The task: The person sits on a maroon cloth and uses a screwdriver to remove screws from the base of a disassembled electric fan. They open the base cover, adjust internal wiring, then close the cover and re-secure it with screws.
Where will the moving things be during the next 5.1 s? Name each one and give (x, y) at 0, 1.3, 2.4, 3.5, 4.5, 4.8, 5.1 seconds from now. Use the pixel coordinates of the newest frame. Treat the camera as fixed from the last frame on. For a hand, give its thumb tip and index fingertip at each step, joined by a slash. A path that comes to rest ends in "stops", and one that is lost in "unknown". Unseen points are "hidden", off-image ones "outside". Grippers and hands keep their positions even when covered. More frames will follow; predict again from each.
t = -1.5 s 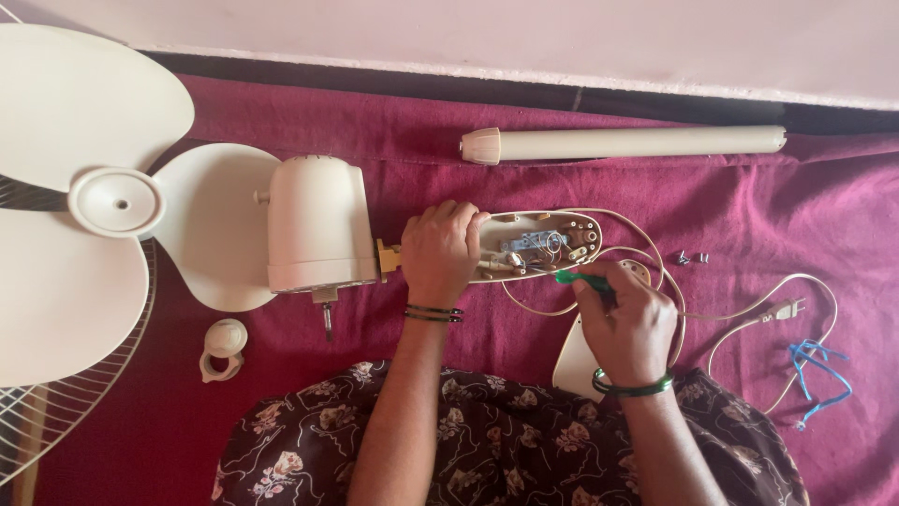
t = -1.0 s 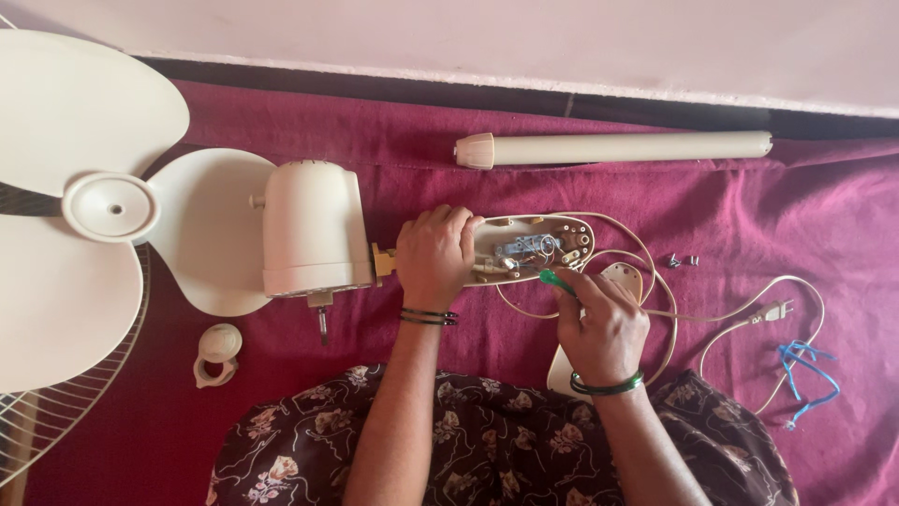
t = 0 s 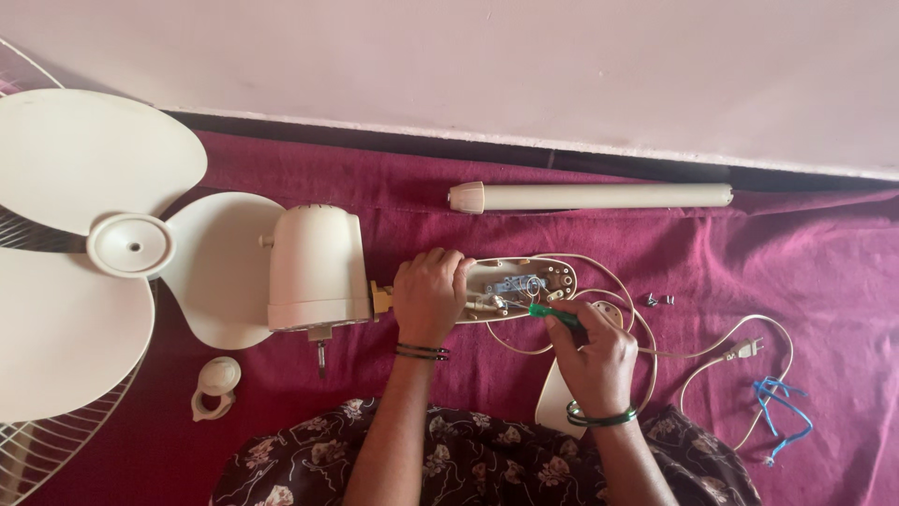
green-handled screwdriver: (544, 311) (557, 314) (537, 312) (774, 375) (626, 306) (610, 296) (595, 287)
cream oval base cover: (560, 385) (560, 385) (560, 385) (626, 391) (536, 355) (514, 327) (504, 305)
fan motor with base housing: (379, 282) (381, 282) (381, 281) (368, 268) stops
left hand: (470, 258)/(458, 263) (472, 257)/(461, 261) (470, 259)/(460, 262) (590, 430)/(584, 387) (464, 329)/(461, 294) (458, 295)/(450, 262) (463, 278)/(452, 242)
right hand: (551, 316)/(557, 300) (563, 318)/(569, 304) (544, 325)/(547, 301) (875, 346)/(828, 352) (608, 312)/(612, 278) (585, 298)/(588, 270) (573, 289)/(579, 266)

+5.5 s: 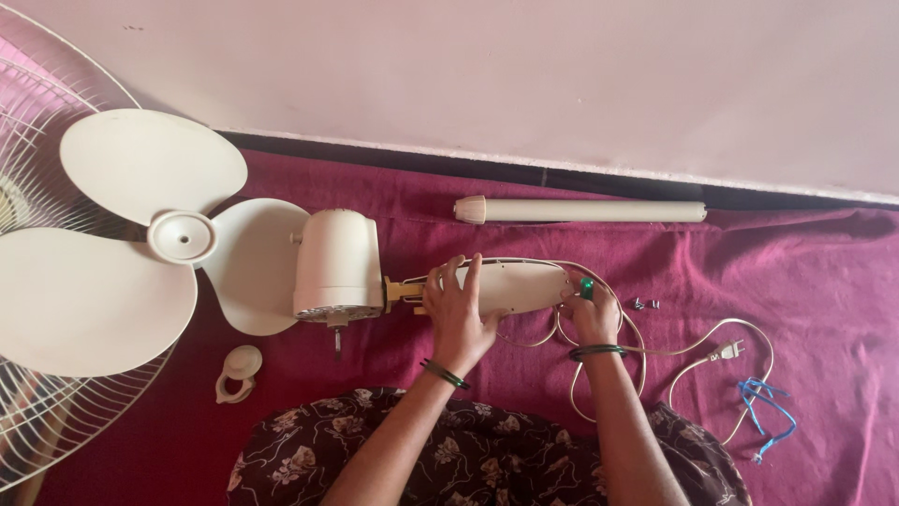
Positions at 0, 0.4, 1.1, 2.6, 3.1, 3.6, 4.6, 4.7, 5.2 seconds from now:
green-handled screwdriver: (586, 288) (581, 287) (579, 287) (567, 292) (567, 295) (671, 284) (655, 305) (658, 306) (581, 287)
cream oval base cover: (506, 287) (508, 285) (506, 280) (503, 286) (502, 287) (509, 288) (505, 282) (504, 281) (486, 276)
left hand: (500, 314)/(476, 259) (500, 315)/(481, 266) (495, 315)/(483, 265) (477, 326)/(500, 272) (508, 351)/(508, 282) (526, 347)/(537, 299) (526, 345)/(543, 302) (526, 347)/(543, 304) (531, 323)/(530, 302)
right hand: (566, 292)/(571, 274) (563, 294)/(570, 271) (562, 294)/(568, 267) (552, 294)/(560, 265) (552, 297)/(563, 266) (656, 290)/(654, 275) (653, 310)/(660, 304) (655, 308)/(663, 306) (566, 303)/(563, 300)

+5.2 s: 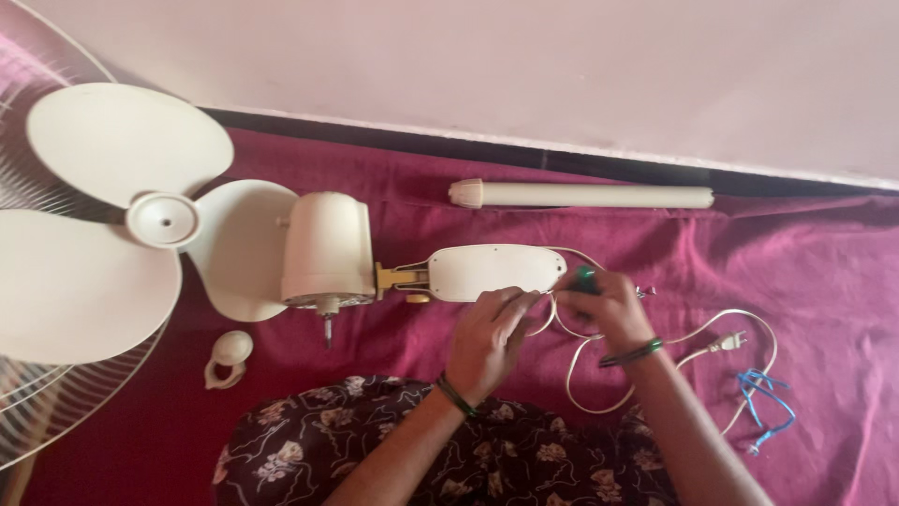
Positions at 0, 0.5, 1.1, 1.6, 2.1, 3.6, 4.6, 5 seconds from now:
green-handled screwdriver: (584, 281) (494, 302) (493, 300) (509, 283) (496, 277) (489, 268) (500, 259) (500, 259)
cream oval base cover: (496, 271) (496, 271) (496, 271) (496, 271) (496, 271) (472, 274) (479, 275) (481, 275)
small metal screw: hidden (458, 298) (446, 277) hidden hidden (434, 273) hidden hidden
left hand: (532, 318)/(532, 297) (454, 301)/(454, 291) (447, 297)/(448, 279) (438, 272)/(440, 264) (433, 270)/(441, 264) (429, 270)/(434, 258) (436, 273)/(438, 268) (436, 272)/(438, 268)
right hand: (569, 298)/(565, 294) (472, 298)/(471, 292) (474, 291)/(468, 287) (523, 259)/(511, 272) (513, 259)/(502, 262) (511, 253)/(503, 257) (522, 247)/(515, 248) (522, 248)/(515, 246)

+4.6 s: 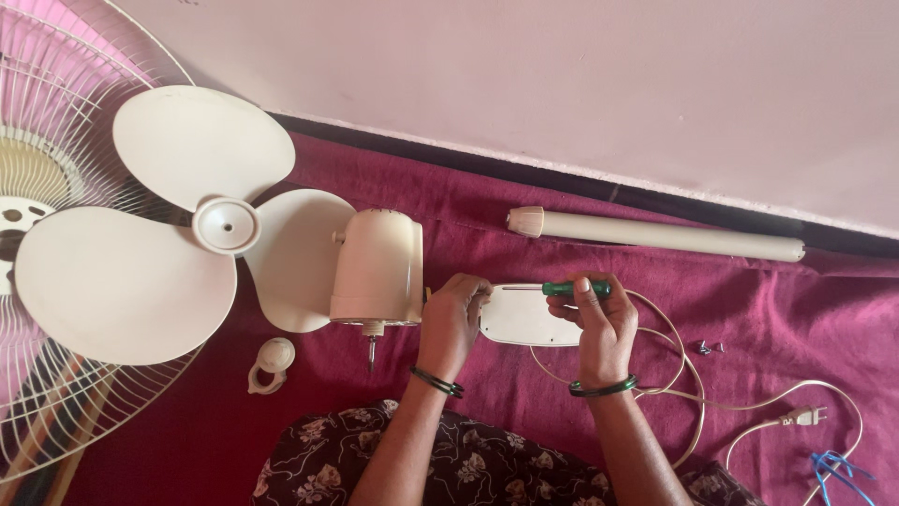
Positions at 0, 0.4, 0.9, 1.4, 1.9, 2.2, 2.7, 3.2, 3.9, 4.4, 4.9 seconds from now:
green-handled screwdriver: (556, 288) (556, 288) (552, 287) (550, 288) (533, 295) (525, 296) (524, 297) (517, 300) (512, 298) stops
right hand: (583, 280)/(573, 278) (583, 280)/(573, 276) (580, 279)/(569, 277) (576, 279)/(566, 277) (549, 290)/(545, 284) (531, 298)/(533, 288) (527, 297)/(530, 286) (519, 304)/(524, 291) (521, 306)/(519, 277) (521, 303)/(526, 269) (518, 301)/(517, 266)

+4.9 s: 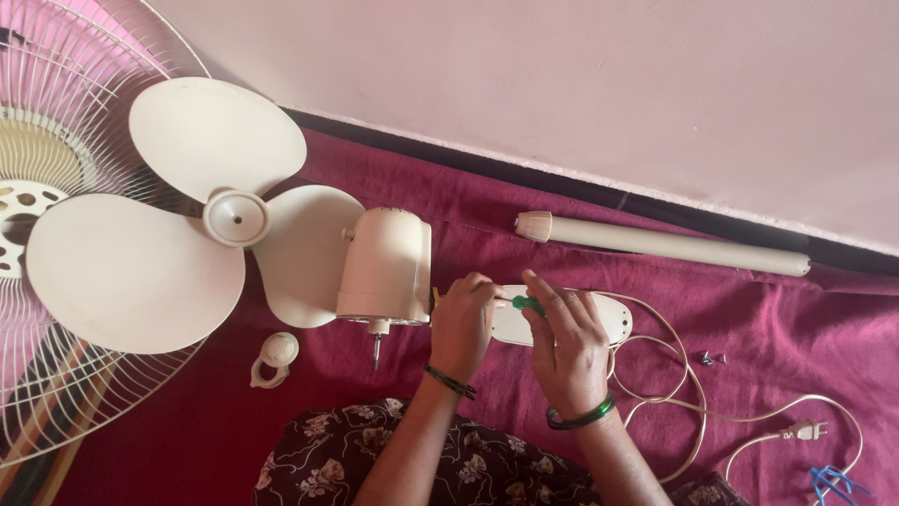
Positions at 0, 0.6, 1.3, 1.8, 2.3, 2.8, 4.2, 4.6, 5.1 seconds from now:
green-handled screwdriver: (521, 302) (521, 301) (517, 298) (539, 296) (545, 294) (546, 292) (540, 295) (534, 298) (524, 293)
cream oval base cover: (545, 322) (542, 318) (525, 319) (539, 317) (542, 316) (544, 315) (539, 316) (534, 319) (529, 318)
left hand: (498, 300)/(500, 293) (503, 300)/(505, 292) (502, 307)/(500, 279) (496, 295)/(501, 289) (500, 293)/(503, 285) (503, 299)/(500, 273) (497, 298)/(506, 266) (506, 307)/(505, 261) (511, 305)/(511, 272)
right hand: (529, 306)/(529, 271) (531, 311)/(529, 276) (535, 310)/(521, 287) (559, 299)/(558, 282) (566, 297)/(569, 278) (566, 296)/(570, 279) (559, 298)/(562, 281) (550, 299)/(549, 285) (521, 287)/(548, 289)

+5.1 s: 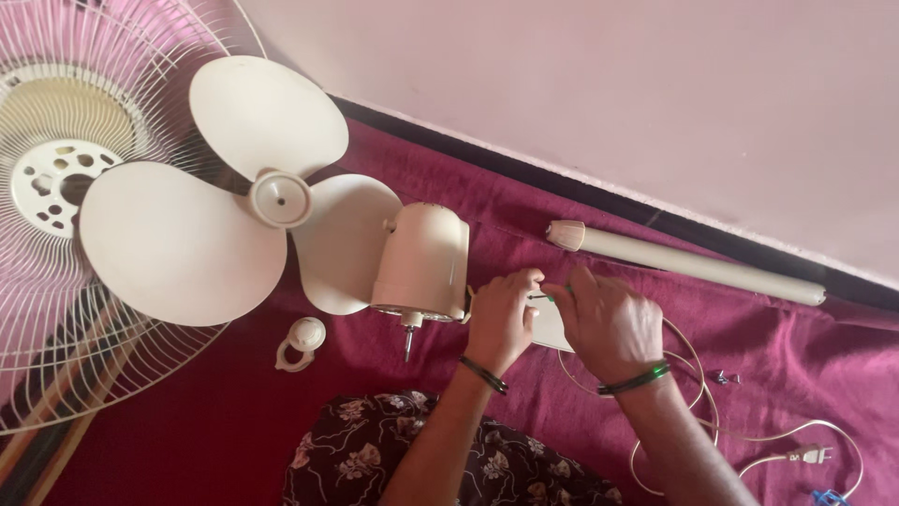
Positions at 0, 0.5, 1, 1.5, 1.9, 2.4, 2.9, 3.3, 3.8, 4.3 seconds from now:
right hand: (552, 290)/(577, 295) (552, 300)/(578, 276) (547, 293)/(576, 283) (555, 298)/(579, 281) (556, 300)/(579, 269) (558, 295)/(586, 276) (558, 296)/(585, 274) (560, 305)/(587, 282) (554, 315)/(572, 285) (568, 318)/(563, 298)

